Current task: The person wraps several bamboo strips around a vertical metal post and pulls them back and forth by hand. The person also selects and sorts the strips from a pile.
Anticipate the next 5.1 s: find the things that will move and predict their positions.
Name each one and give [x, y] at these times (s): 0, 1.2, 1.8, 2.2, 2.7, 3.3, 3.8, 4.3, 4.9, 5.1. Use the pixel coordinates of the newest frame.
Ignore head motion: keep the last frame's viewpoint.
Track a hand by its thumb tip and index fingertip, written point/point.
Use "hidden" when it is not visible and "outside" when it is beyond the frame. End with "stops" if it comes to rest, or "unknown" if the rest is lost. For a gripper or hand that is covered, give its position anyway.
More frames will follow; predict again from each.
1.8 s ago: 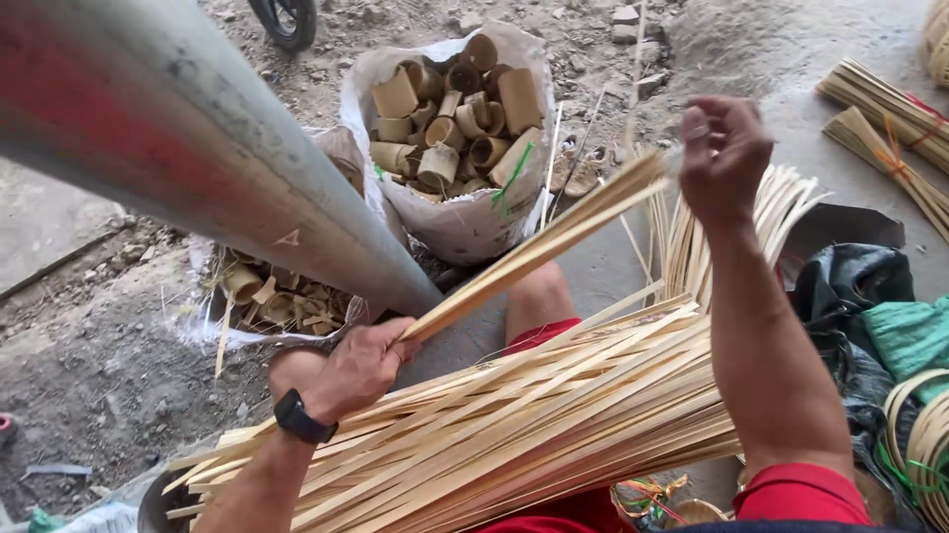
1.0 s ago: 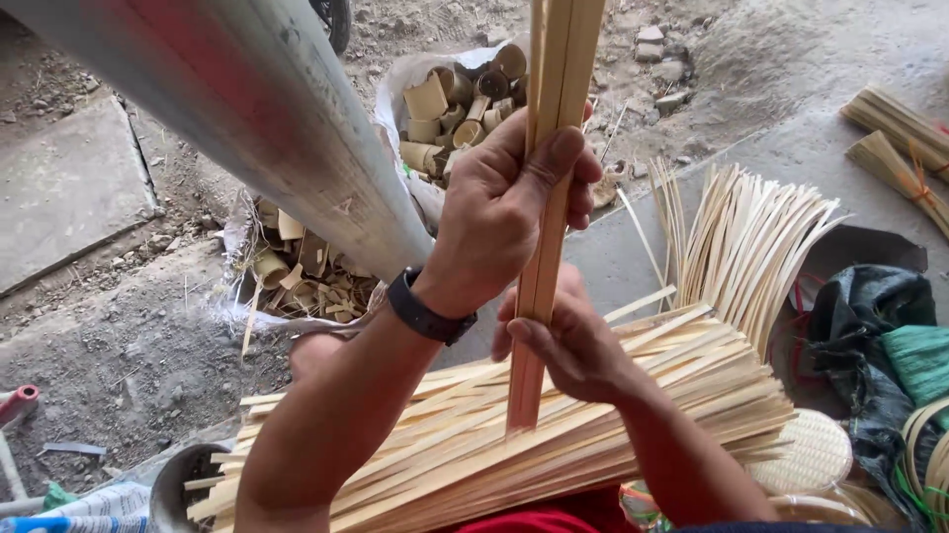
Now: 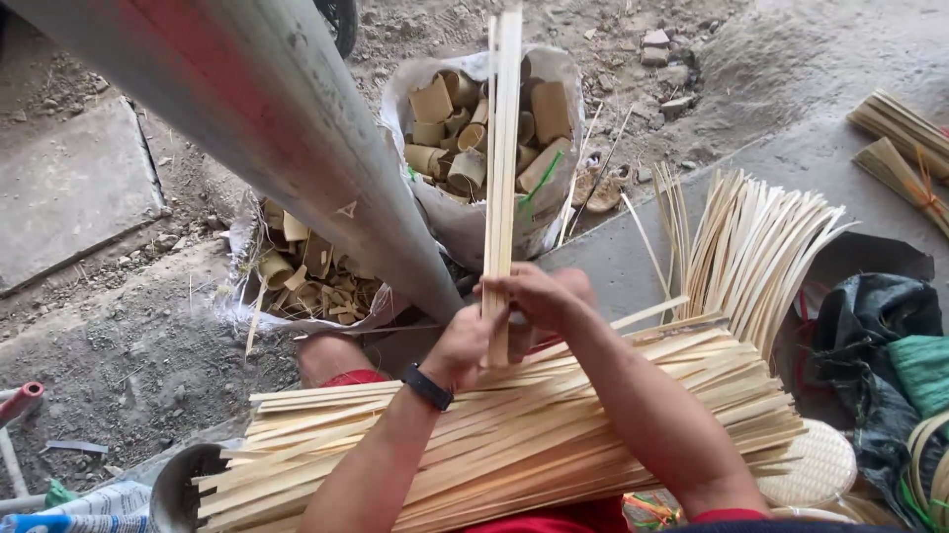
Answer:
left hand: [498, 301]/[519, 311] [495, 314]/[497, 309] [500, 316]/[497, 310] [495, 316]/[495, 309] [491, 308]/[494, 308] [491, 307]/[493, 314] [478, 301]/[486, 314] [474, 298]/[480, 305] [503, 315]/[485, 303] [500, 307]/[488, 309]
right hand: [488, 279]/[481, 287] [507, 265]/[497, 268] [506, 267]/[500, 272] [505, 271]/[500, 274] [501, 272]/[497, 274] [497, 275]/[493, 276] stops

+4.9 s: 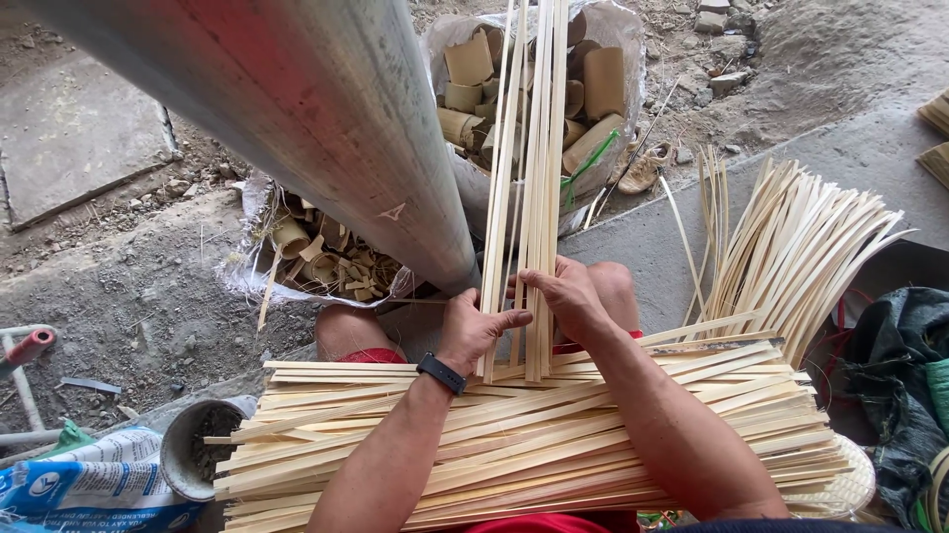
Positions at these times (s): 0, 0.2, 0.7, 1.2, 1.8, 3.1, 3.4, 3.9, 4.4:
left hand: [528, 314]/[509, 299] [525, 305]/[512, 305] [512, 302]/[513, 310] [513, 315]/[517, 318] [509, 300]/[513, 306] [516, 305]/[509, 313] [497, 288]/[512, 300] [530, 304]/[532, 319] [536, 304]/[523, 307]
right hand: [525, 269]/[521, 268] [521, 270]/[518, 266] [518, 272]/[517, 267] [519, 266]/[518, 267] [524, 255]/[526, 266] [518, 264]/[515, 268] [517, 265]/[516, 268] [528, 260]/[512, 270] [520, 255]/[510, 252]

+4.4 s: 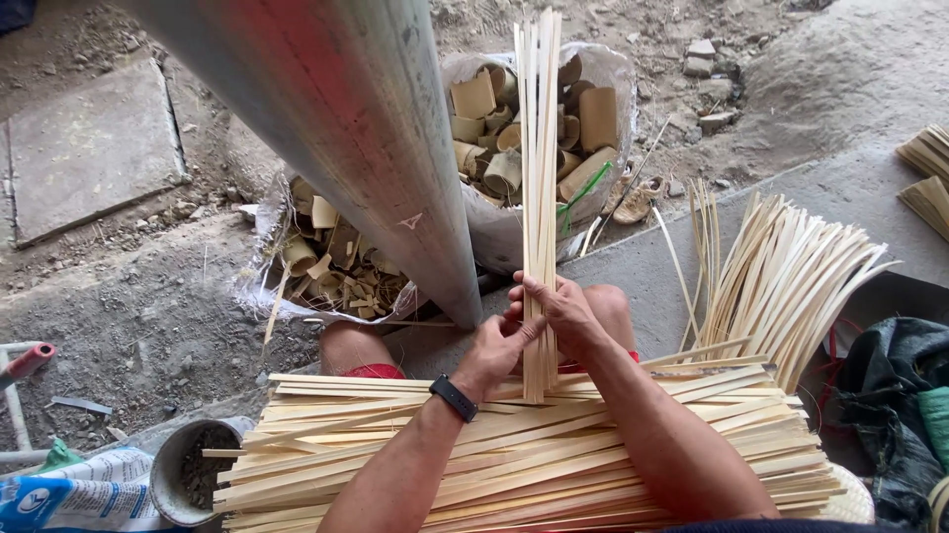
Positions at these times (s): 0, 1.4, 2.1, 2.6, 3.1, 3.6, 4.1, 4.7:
small bunch of long bamboo strips: [540, 204] [621, 236] [772, 198] [683, 210] [473, 323] [496, 263] [669, 251] [500, 249]
left hand: [543, 325]/[529, 328] [556, 436]/[591, 420] [513, 425]/[495, 364] [344, 281]/[370, 257] [384, 286]/[405, 271] [360, 277]/[398, 266] [346, 298]/[357, 301] [364, 260]/[373, 263]
right hand: [528, 278]/[518, 275] [556, 336]/[540, 328] [676, 220]/[689, 224] [642, 194]/[650, 206] [397, 212]/[399, 208] [481, 166]/[476, 162] [597, 246]/[627, 225] [479, 161]/[476, 170]

